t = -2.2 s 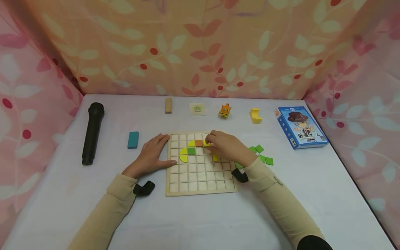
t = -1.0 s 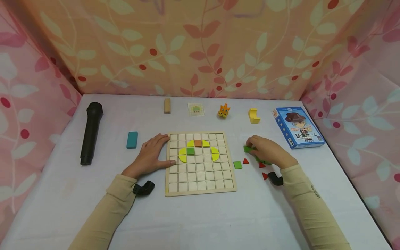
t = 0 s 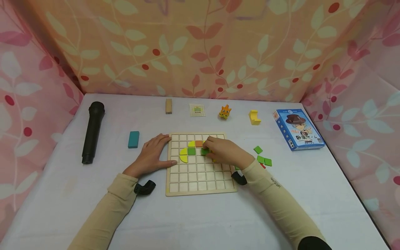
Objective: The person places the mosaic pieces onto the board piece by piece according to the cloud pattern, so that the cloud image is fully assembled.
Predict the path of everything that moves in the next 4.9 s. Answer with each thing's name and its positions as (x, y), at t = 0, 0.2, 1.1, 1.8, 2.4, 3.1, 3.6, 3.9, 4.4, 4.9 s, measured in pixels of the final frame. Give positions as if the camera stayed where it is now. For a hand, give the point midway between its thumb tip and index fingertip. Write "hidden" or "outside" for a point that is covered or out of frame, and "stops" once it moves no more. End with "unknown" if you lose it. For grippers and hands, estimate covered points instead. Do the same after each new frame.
green square tile: (258, 149) (258, 149) (258, 149) (257, 149) (251, 145) (215, 150) (207, 151) stops
right hand: (204, 154) (201, 154) (212, 151) (255, 151) (250, 147) (215, 152) (207, 155) (207, 154) (213, 151) (236, 162)

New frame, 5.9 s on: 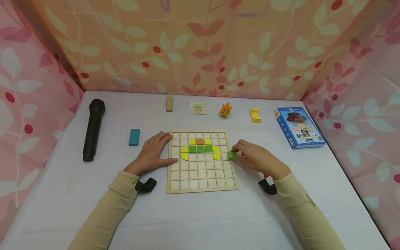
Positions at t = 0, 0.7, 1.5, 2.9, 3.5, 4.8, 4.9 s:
green square tile: (233, 155) (199, 152) (192, 157) stops
green square tile: (261, 157) (261, 157) (261, 157) (261, 157) (260, 155) (206, 157) (204, 158)
right hand: (233, 157) (199, 155) (193, 159) (261, 159) (260, 157) (207, 160) (205, 160)

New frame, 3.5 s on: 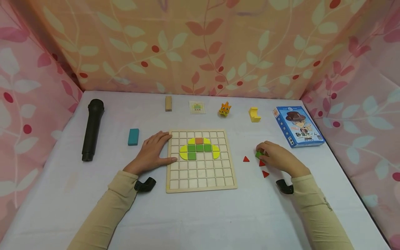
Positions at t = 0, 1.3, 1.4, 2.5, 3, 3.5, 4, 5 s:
green square tile: (259, 154) (205, 157) (204, 157) (200, 156) stops
green square tile: (268, 159) (268, 159) (268, 159) hidden (268, 158) (268, 159) (251, 151) (208, 156)
right hand: (259, 157) (206, 159) (204, 159) (225, 154) (262, 160) (268, 162) (250, 154) (208, 159)

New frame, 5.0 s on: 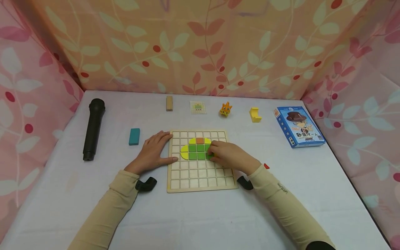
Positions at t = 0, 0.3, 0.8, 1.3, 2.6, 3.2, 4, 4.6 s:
red triangle tile: hidden hidden hidden (245, 159) (192, 167) stops
red triangle tile: (266, 166) (266, 166) (266, 166) (266, 166) (266, 166) (266, 166) (266, 166) (254, 162)
right hand: (209, 159) (214, 156) (243, 158) (246, 159) (190, 167) (201, 159) (267, 167) (254, 165)

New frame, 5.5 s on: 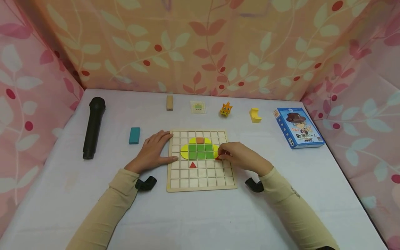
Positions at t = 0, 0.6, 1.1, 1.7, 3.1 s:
red triangle tile: (218, 158) (202, 164) stops
red triangle tile: (266, 174) (266, 174) (266, 174) hidden (248, 157)
right hand: (218, 159) (200, 163) (200, 166) (223, 156) (246, 162)

